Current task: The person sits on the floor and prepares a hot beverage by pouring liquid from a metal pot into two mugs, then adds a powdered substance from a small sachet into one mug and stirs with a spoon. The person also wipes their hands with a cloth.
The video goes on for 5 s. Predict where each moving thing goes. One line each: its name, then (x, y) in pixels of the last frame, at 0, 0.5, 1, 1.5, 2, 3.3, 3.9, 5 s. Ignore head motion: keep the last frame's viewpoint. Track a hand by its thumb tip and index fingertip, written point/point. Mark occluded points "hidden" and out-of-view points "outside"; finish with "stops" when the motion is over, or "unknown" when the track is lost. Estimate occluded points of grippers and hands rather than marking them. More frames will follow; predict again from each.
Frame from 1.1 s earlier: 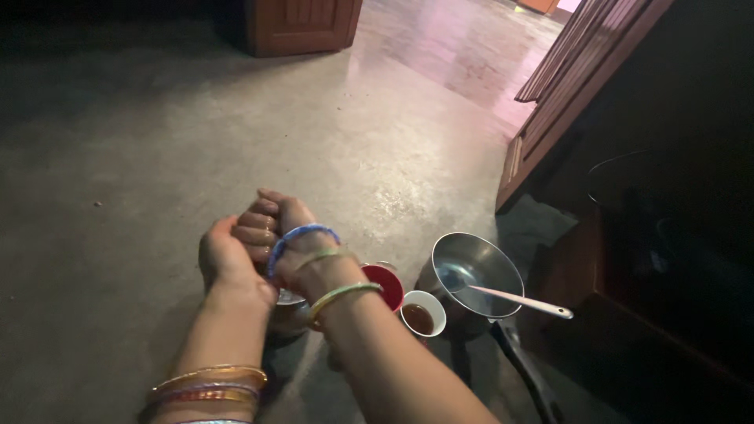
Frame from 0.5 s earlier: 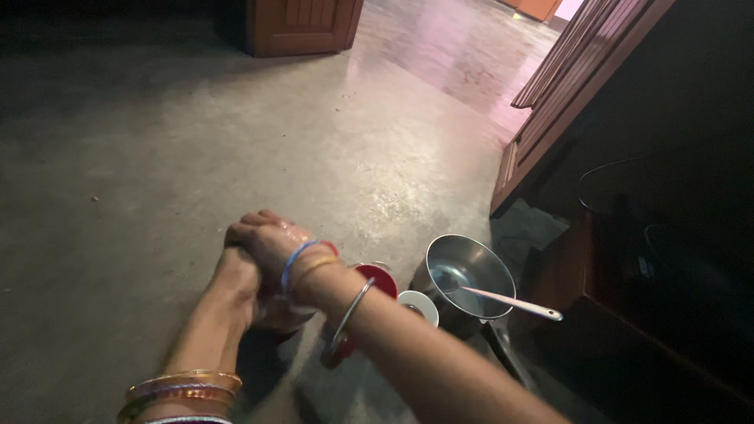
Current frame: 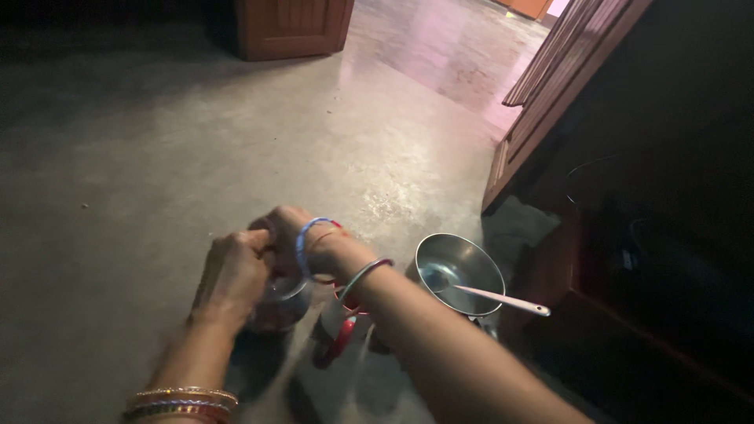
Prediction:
left hand: (265, 248)/(274, 239) (256, 241)/(268, 231) (261, 225)/(266, 211) (251, 202)/(254, 193) (278, 234)/(268, 193) (455, 354)/(455, 340) (455, 351)/(436, 351) (424, 362)/(443, 366)
right hand: (262, 266)/(253, 248) (264, 245)/(265, 236) (263, 246)/(271, 232) (254, 211)/(255, 190) (287, 285)/(293, 210) (484, 361)/(444, 355) (481, 377)/(448, 367) (462, 394)/(460, 374)

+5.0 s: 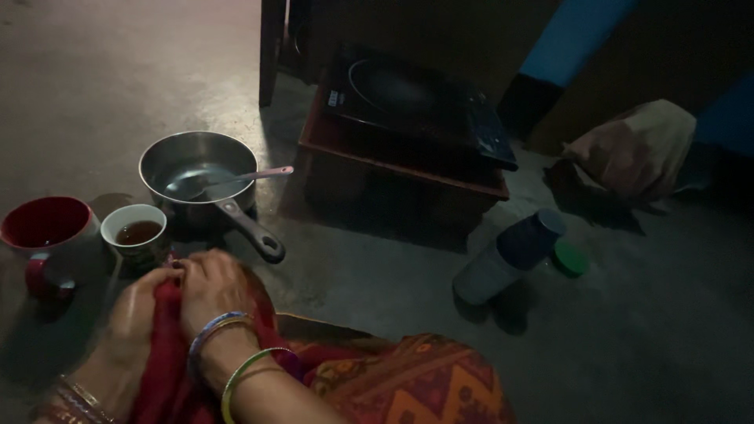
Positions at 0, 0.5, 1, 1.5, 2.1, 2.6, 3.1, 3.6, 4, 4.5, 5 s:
red and orange patterned cloth: (171, 330) (169, 342) (177, 324) (197, 347) (177, 336) (176, 340) (177, 342) (195, 335) (181, 323) (197, 325) (210, 315)
left hand: (158, 264)/(188, 259) (160, 237)/(169, 252) (140, 243)/(166, 244) (192, 257)/(204, 257) (133, 264)/(148, 280) (175, 247)/(189, 253) (178, 267)/(199, 265) (180, 261)/(151, 253) (157, 263)/(155, 274) (156, 240)/(185, 268) (194, 242)/(161, 239)
right hand: (189, 275)/(185, 258) (160, 275)/(143, 267) (182, 259)/(185, 269) (213, 239)/(187, 264) (151, 273)/(151, 269) (185, 257)/(182, 295) (176, 265)/(190, 255) (200, 242)/(190, 265) (171, 266)/(152, 274) (178, 246)/(178, 245) (215, 269)/(228, 260)

